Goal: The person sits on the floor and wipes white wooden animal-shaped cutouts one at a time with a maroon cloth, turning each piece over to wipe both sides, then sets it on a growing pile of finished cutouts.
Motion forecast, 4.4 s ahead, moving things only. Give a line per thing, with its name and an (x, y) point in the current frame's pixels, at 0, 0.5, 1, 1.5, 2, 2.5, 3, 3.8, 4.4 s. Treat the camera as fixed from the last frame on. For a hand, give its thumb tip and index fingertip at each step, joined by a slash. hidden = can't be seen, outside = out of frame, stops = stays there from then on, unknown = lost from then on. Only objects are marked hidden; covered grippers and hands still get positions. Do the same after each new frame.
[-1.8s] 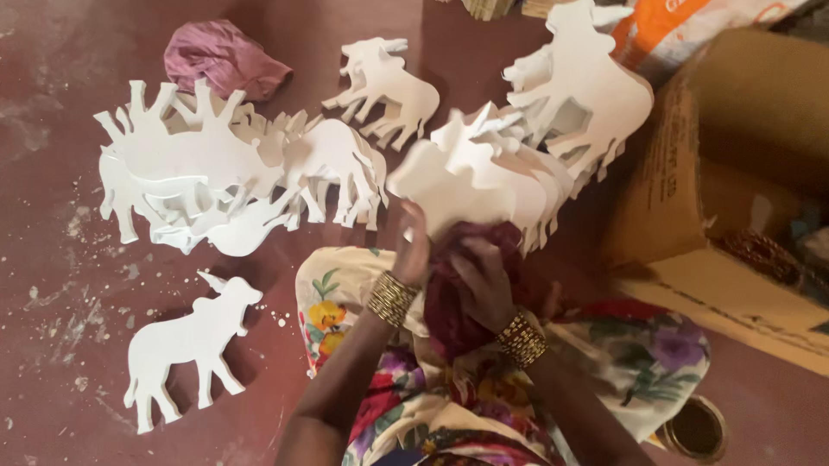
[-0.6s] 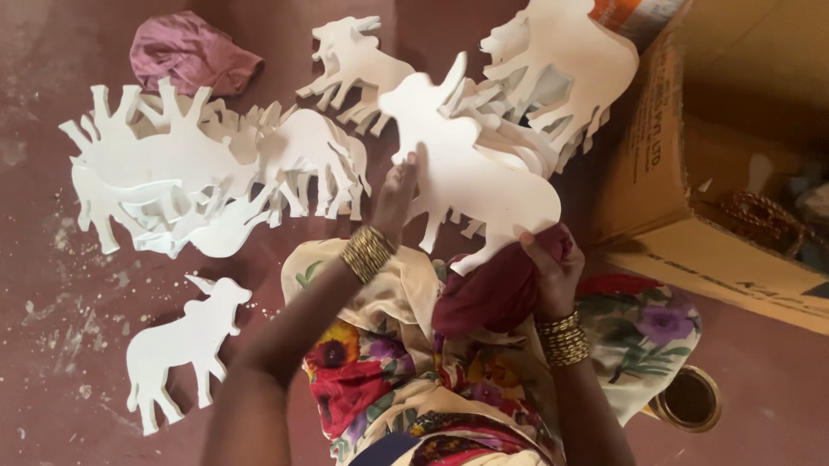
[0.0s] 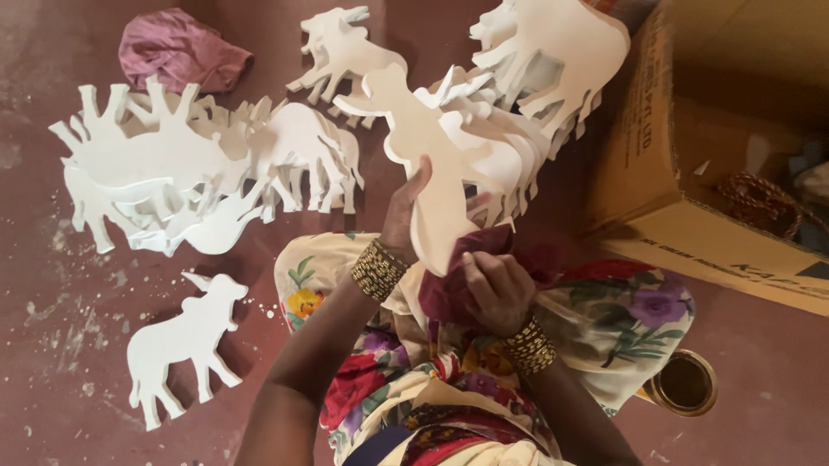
maroon cloth: (469, 272) (520, 238) (478, 202) (468, 205) (515, 211) (492, 222) (523, 193) (504, 211) (472, 216)
white wooden bull cutout: (434, 168) (415, 152) (451, 153) (437, 154) (423, 162) (432, 152) (457, 203) (472, 191) (489, 155)
left hand: (414, 153)/(454, 163) (376, 155)/(424, 149) (447, 193)/(464, 192) (428, 177)/(446, 177) (426, 196)/(432, 188) (430, 202)/(436, 188) (445, 231)/(467, 179) (447, 241)/(462, 189) (454, 228)/(467, 179)
right hand: (460, 278)/(464, 255) (533, 215)/(556, 186) (453, 194)/(448, 167) (464, 214)/(464, 190) (541, 187)/(550, 173) (466, 238)/(459, 210) (500, 200)/(496, 181) (532, 171)/(540, 157) (464, 219)/(465, 196)

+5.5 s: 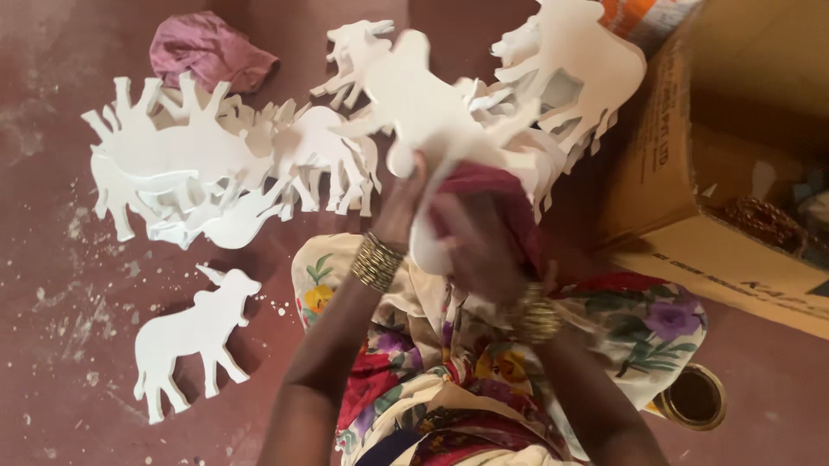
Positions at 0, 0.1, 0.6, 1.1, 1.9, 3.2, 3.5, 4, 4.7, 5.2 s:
maroon cloth: (490, 214) (491, 231) (444, 283) stops
white wooden bull cutout: (434, 136) (442, 131) (376, 140) (474, 158) (587, 66) (577, 63) stops
white wooden bull cutout: (359, 54) (359, 54) (359, 54) (359, 54) (359, 54) (359, 54) (359, 54) (380, 67) (378, 75) (384, 59)
left hand: (420, 157)/(448, 149) (426, 162)/(437, 151) (339, 132)/(399, 124) (425, 126)/(468, 117) (549, 68)/(544, 68) (530, 173)/(524, 151) (444, 154)/(441, 140) (396, 106)/(369, 108) (392, 117)/(377, 133) (406, 106)/(393, 110)
right hand: (459, 245)/(455, 215) (423, 255)/(428, 218) (413, 356)/(408, 325) (548, 211)/(545, 194) (594, 135)/(594, 124) (531, 159)/(547, 132) (448, 170)/(449, 148) (398, 136)/(400, 138) (391, 133)/(394, 141) (404, 119)/(396, 115)

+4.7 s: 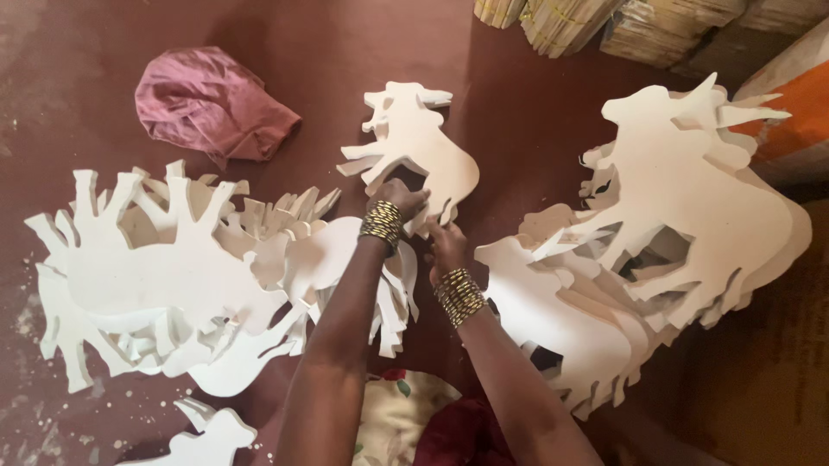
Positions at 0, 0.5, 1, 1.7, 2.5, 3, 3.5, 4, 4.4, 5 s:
maroon cloth: (464, 438) (464, 438) (464, 438) (464, 438) (464, 438) (464, 438) (464, 438) (464, 438) (507, 427) outside
white wooden bull cutout: (425, 153) (440, 145) (388, 215) (383, 241) (515, 238) (622, 395) (510, 389) (442, 456) (415, 370) outside
white wooden bull cutout: hidden hidden hidden (354, 268) outside stops
left hand: (432, 190)/(410, 202) (453, 188)/(435, 185) (409, 273)/(391, 278) (390, 299)/(382, 292) (429, 383)/(414, 350) outside/(565, 361) (427, 432)/(452, 357) outside/(399, 347) (299, 390)/(348, 300) outside/(497, 397)
right hand: (429, 212)/(431, 219) (451, 208)/(440, 199) (414, 299)/(404, 292) (439, 267)/(440, 255) (600, 276)/(617, 244) (738, 392)/(736, 360) (612, 345)/(602, 311) (539, 331)/(538, 301) (455, 449)/(451, 401) outside/(541, 443)

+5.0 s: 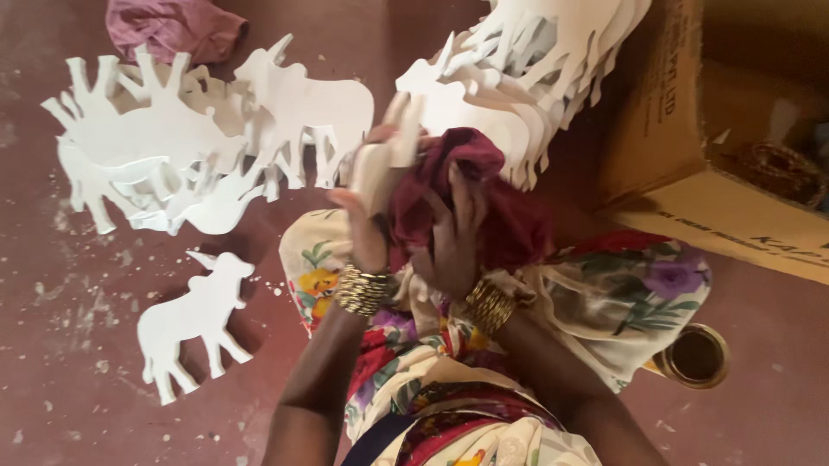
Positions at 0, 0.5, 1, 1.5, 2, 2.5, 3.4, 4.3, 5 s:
maroon cloth: (466, 201) (478, 226) (459, 195) (471, 204) (476, 200) (482, 248) (501, 257) (492, 246) (471, 248)
white wooden bull cutout: (386, 168) (395, 170) (427, 214) (416, 180) (400, 183) (398, 161) (404, 185) (374, 143) (392, 143)
left hand: (331, 195)/(393, 135) (306, 185)/(324, 142) (419, 210)/(457, 168) (360, 181)/(405, 109) (304, 202)/(371, 136) (278, 169)/(348, 131) (202, 151)/(301, 122) (338, 129)/(386, 96) (361, 141)/(408, 113)
right hand: (418, 221)/(439, 176) (437, 243)/(443, 213) (424, 207)/(449, 155) (466, 193)/(461, 162) (488, 162)/(492, 123) (459, 270)/(449, 242) (508, 235)/(502, 212) (470, 281)/(462, 244) (444, 303)/(428, 281)

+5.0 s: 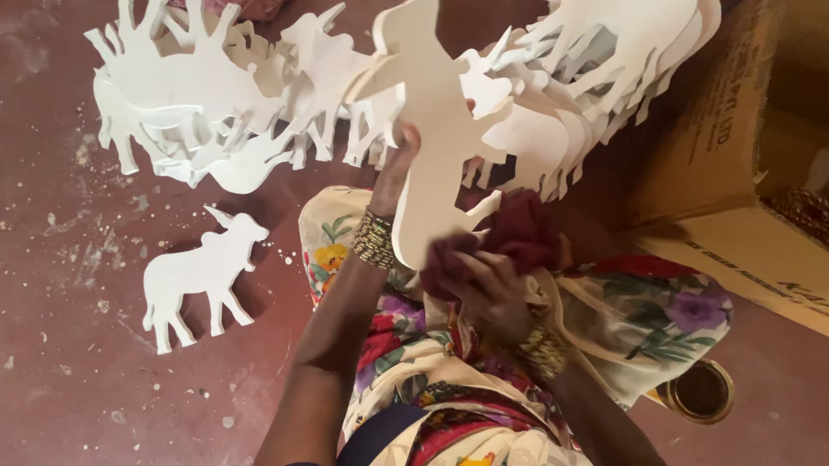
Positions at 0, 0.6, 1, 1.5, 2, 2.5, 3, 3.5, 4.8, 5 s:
maroon cloth: (492, 249) (477, 256) (492, 217) (570, 256) (517, 219) (545, 231) (509, 227) (488, 244) (468, 264) (468, 264)
white wooden bull cutout: (434, 129) (446, 142) (464, 139) (393, 136) (476, 200) (500, 246) (465, 188) (362, 137) (572, 63) (573, 68)
left hand: (405, 122)/(454, 102) (450, 134)/(438, 96) (493, 137)/(458, 101) (352, 136)/(423, 108) (485, 212)/(495, 167) (515, 250)/(531, 213) (471, 212)/(478, 158) (325, 118)/(366, 80) (499, 68)/(469, 64) (513, 68)/(488, 73)
right hand: (456, 299)/(445, 275) (441, 311)/(434, 297) (485, 234)/(466, 228) (610, 249)/(618, 224) (485, 216)/(496, 175) (527, 209)/(540, 192) (494, 221)/(506, 191) (449, 294)/(445, 275) (584, 163)/(592, 147) (580, 168)/(581, 158)

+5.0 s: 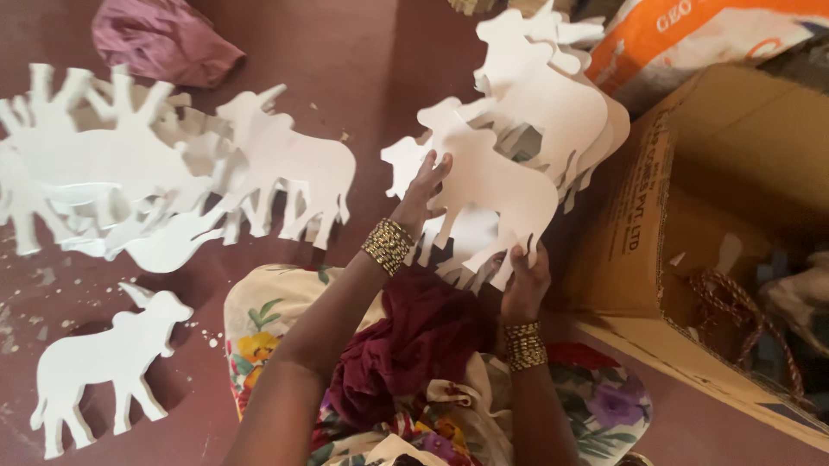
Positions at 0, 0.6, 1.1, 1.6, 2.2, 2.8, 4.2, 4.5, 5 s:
maroon cloth: (408, 339) (408, 339) (408, 339) (408, 339) (408, 339) (408, 339) (424, 321) (438, 267) (433, 319)
white wooden bull cutout: (291, 153) (291, 153) (291, 153) (280, 156) (314, 152) (429, 296) (347, 329) (334, 308) (341, 269)
left hand: (447, 158)/(430, 151) (465, 194)/(445, 177) (398, 195)/(393, 188) (304, 197)/(308, 197) (332, 207)/(349, 207) (398, 238)/(415, 190) (336, 302)/(391, 229) (250, 286)/(319, 224) (286, 262)/(255, 229)
right hand: (517, 245)/(520, 234) (502, 252)/(532, 233) (483, 246)/(512, 228) (351, 213)/(369, 196) (413, 206)/(403, 200) (576, 285)/(557, 270) (377, 307)/(396, 280) (444, 227)/(460, 206) (386, 362)/(384, 341)

